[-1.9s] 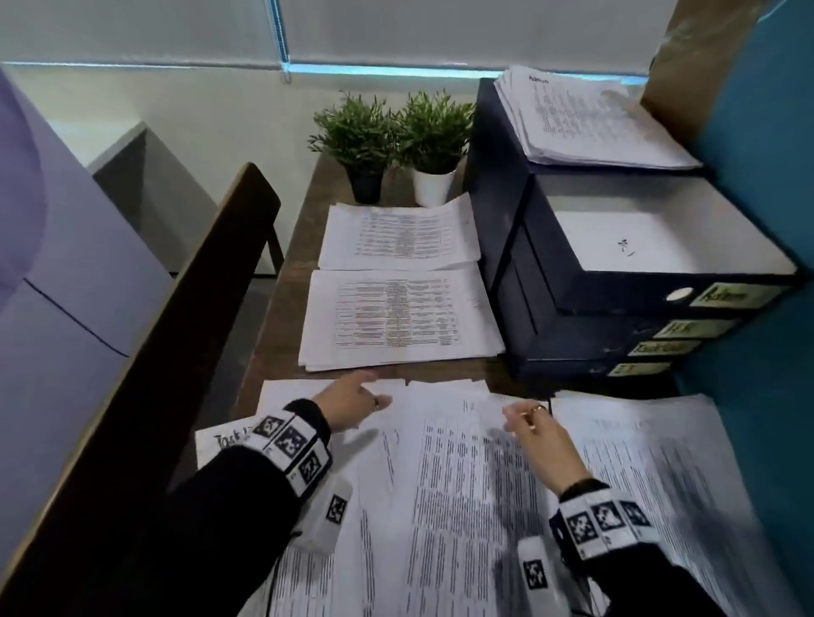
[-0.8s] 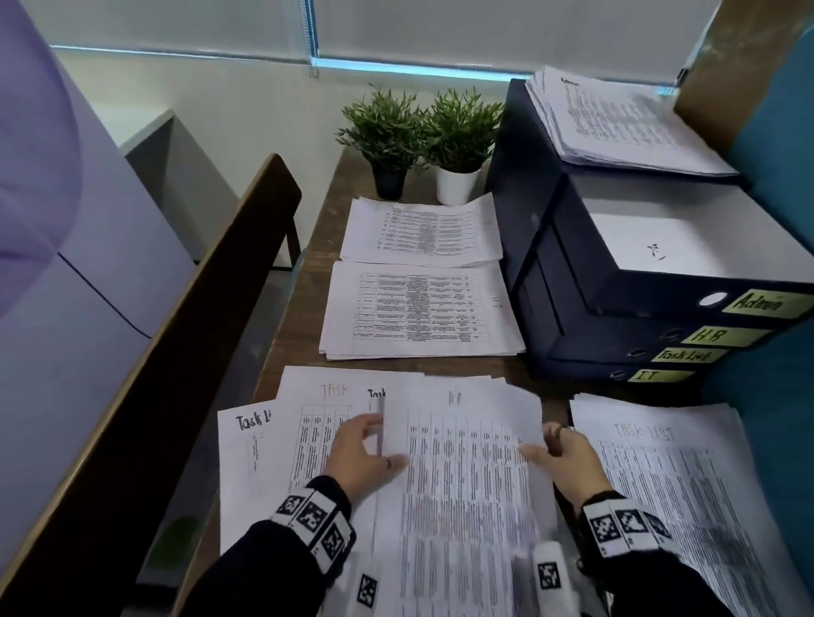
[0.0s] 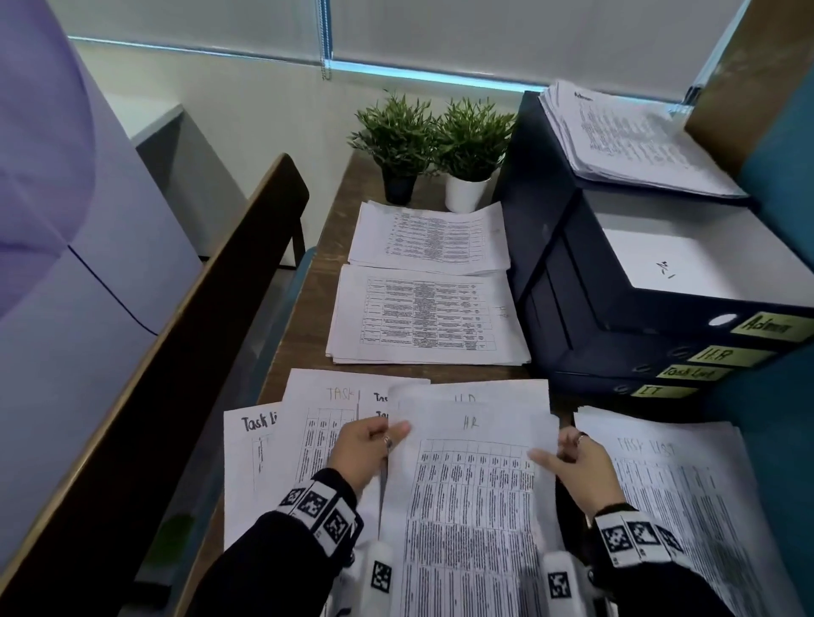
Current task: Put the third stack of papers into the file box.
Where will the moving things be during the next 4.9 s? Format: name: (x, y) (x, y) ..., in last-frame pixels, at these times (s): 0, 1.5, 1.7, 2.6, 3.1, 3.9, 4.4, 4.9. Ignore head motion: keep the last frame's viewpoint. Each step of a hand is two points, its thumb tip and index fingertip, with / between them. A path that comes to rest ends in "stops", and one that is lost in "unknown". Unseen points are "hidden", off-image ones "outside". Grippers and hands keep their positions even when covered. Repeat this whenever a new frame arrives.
sheets headed HR: (471, 511) (471, 520) (461, 518) (478, 398) (483, 351) (446, 308) (431, 314) (431, 314)
loose sheets headed Task list: (369, 509) (369, 509) (369, 509) (369, 509) (369, 509) (369, 509) (369, 509) (442, 513)
left hand: (413, 426)/(406, 450) (362, 418)/(347, 394) (375, 453)/(376, 427) (418, 334)/(412, 308) (431, 358)/(429, 351) (349, 323)/(363, 306) (349, 350)/(347, 343) (389, 453)/(388, 438)
right hand: (529, 453)/(549, 449) (530, 471)/(529, 448) (533, 477)/(541, 472) (576, 324)/(575, 335) (533, 378)/(532, 401) (454, 353)/(451, 355) (506, 381)/(504, 395) (495, 486)/(522, 454)

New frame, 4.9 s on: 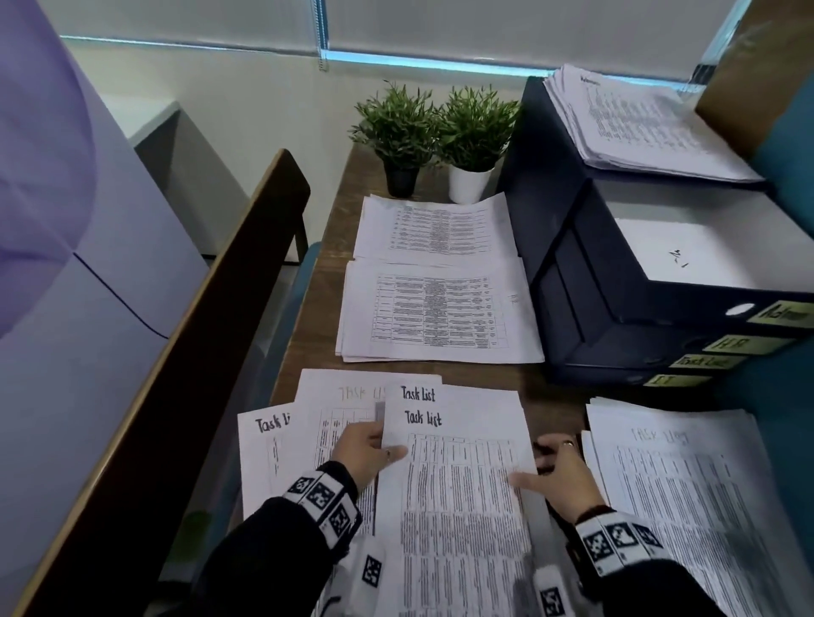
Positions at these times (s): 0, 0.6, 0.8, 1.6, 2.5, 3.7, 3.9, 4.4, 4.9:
loose sheets headed Task list: (458, 509) (453, 516) (457, 519) (469, 535) (466, 532) (451, 537) (446, 526) (488, 515) (493, 515)
left hand: (404, 451)/(401, 436) (388, 442)/(388, 425) (372, 430)/(381, 427) (336, 442)/(300, 402) (362, 451)/(332, 405) (311, 405)/(305, 386) (363, 441)/(373, 433) (382, 492)/(379, 459) (353, 477)/(361, 466)
right hand: (510, 481)/(535, 448) (528, 457)/(529, 453) (519, 462)/(531, 466) (518, 481)/(522, 463) (513, 472)/(526, 435) (494, 470)/(494, 439) (488, 466)/(487, 434) (543, 451)/(540, 423) (544, 445)/(545, 420)

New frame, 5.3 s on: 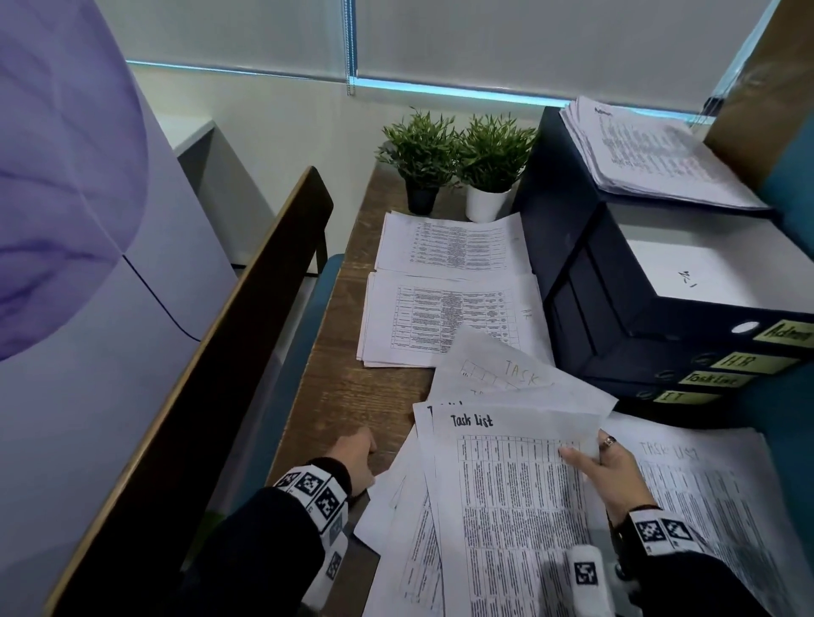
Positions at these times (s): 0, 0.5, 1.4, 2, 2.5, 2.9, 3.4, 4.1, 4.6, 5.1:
loose sheets headed Task list: (509, 511) (488, 510) (487, 355) (513, 337) (492, 343) (520, 339) (494, 371) (471, 409) (471, 390) (489, 325)
left hand: (372, 474)/(371, 451) (361, 420)/(354, 416) (412, 262)/(417, 239) (447, 325)/(438, 303) (454, 349)/(444, 319) (483, 312)/(472, 314) (373, 343)/(354, 315) (396, 403)/(381, 364) (376, 357)/(372, 356) (400, 369)/(403, 341)
right hand: (558, 449)/(558, 426) (555, 461)/(542, 430) (557, 303)/(562, 293) (556, 351)/(561, 331) (541, 367)/(548, 341) (593, 290)/(629, 200) (617, 349)/(599, 332) (574, 435)/(565, 394) (559, 435)/(566, 415) (540, 370)/(530, 362)

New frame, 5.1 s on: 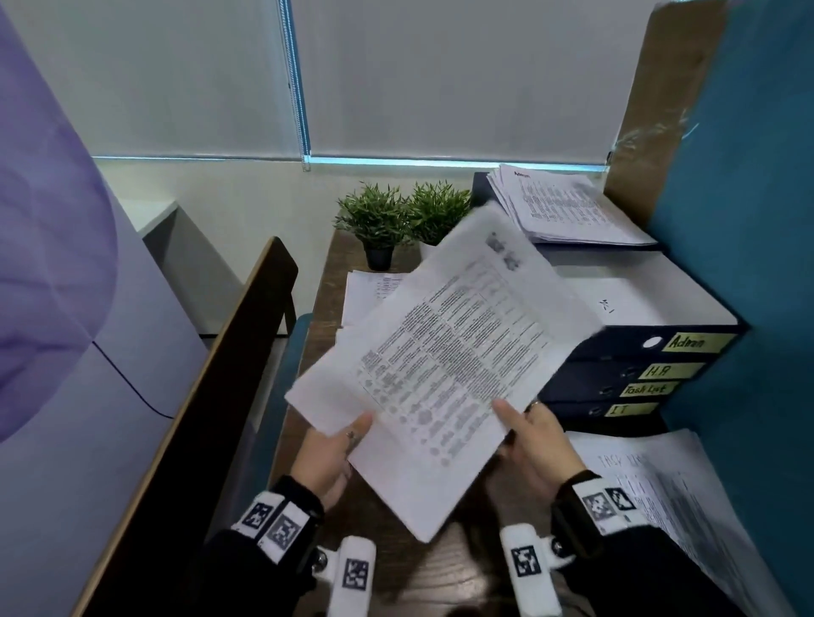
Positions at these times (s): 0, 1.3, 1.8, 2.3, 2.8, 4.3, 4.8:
loose sheets headed Task list: (443, 366) (634, 551) (629, 544) (496, 524) (468, 387) (409, 498) (436, 443)
paper stack headed TASK LIST in faint capitals: (680, 509) (680, 509) (689, 533) (529, 517) (484, 385) (413, 493) (447, 458)
left hand: (368, 417)/(369, 391) (605, 527)/(582, 510) (605, 529)/(587, 512) (468, 505)/(454, 482) (408, 398)/(403, 365) (427, 520)/(420, 437) (463, 387)/(448, 364)
right hand: (490, 401)/(483, 396) (703, 556)/(715, 549) (687, 558)/(711, 536) (563, 514)/(588, 481) (522, 422)/(520, 392) (462, 502)/(477, 501) (602, 202)/(607, 206)

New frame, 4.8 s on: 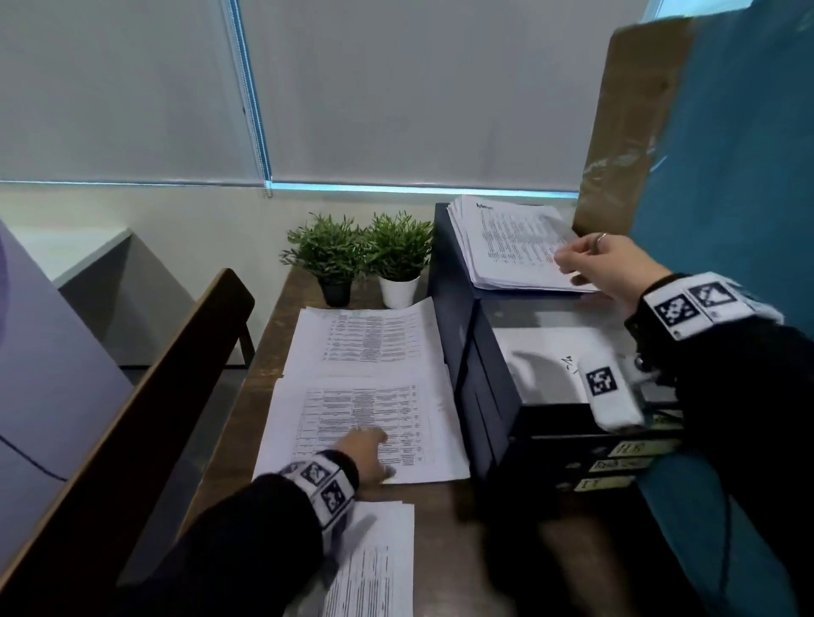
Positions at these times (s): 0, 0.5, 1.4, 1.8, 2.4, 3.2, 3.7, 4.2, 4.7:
paper stack headed Admin: (519, 244) (525, 246) (528, 241) (439, 266) (357, 492) (383, 493) (402, 498) (401, 553) (389, 521)
left hand: (397, 470)/(385, 435) (502, 255)/(479, 235) (490, 273)/(472, 260) (393, 280)/(408, 277) (308, 516)/(286, 482) (305, 491)/(307, 482) (268, 519)/(266, 473) (284, 564)/(288, 542) (321, 503)/(310, 496)
right hand: (553, 252)/(557, 257) (565, 275)/(586, 268) (565, 260)/(583, 245) (525, 305)/(521, 270) (377, 558)/(384, 489) (443, 463)/(442, 443) (513, 514)/(503, 485) (490, 615)/(500, 583) (427, 522)/(412, 446)

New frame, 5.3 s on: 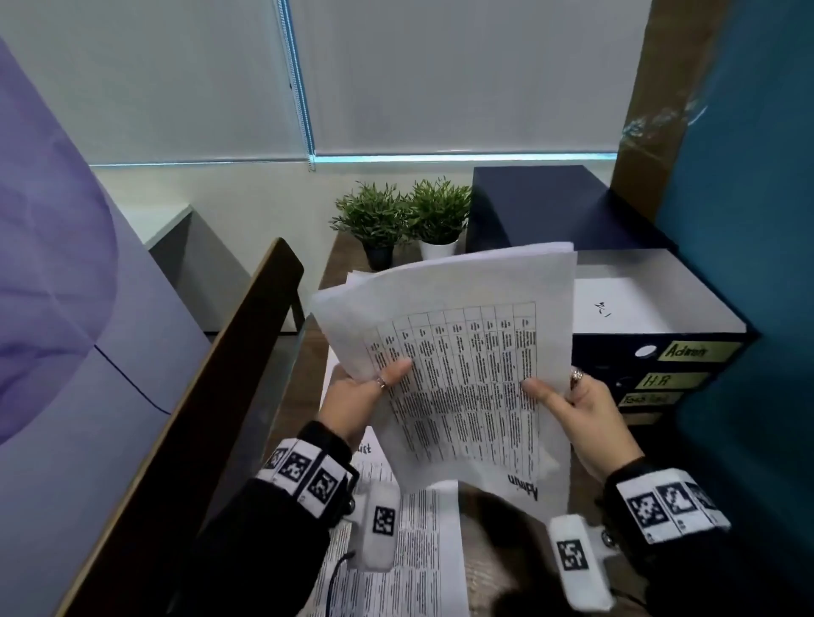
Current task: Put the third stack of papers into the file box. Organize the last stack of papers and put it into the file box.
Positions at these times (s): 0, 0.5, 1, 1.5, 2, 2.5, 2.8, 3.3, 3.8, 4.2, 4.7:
paper stack headed Admin: (460, 375) (493, 432) (479, 399) (510, 392) (672, 361) (662, 320) (625, 290) (608, 287) (604, 280) hidden hidden
navy drawer labelled Admin: (642, 308) (642, 308) (642, 308) (642, 308) (642, 308) (642, 308) (642, 308) (642, 308) (619, 301) (576, 268) (573, 262)
left hand: (414, 367)/(406, 351) (452, 430)/(439, 404) (440, 372)/(426, 374) (468, 314)/(458, 317) (511, 291)/(511, 290) (578, 347)/(570, 322) (543, 332)/(563, 334) (541, 334)/(565, 336) (553, 312)/(562, 308) (541, 262)/(528, 227) (524, 247)/(527, 231)
right hand: (524, 384)/(517, 362) (539, 439)/(528, 409) (592, 382)/(619, 303) (607, 366)/(586, 347) (759, 416)/(732, 412) (738, 374)/(749, 376) (689, 320)/(688, 310) (658, 310)/(669, 310) (636, 332)/(649, 295) (606, 278)/(607, 237) (614, 249)/(607, 240)

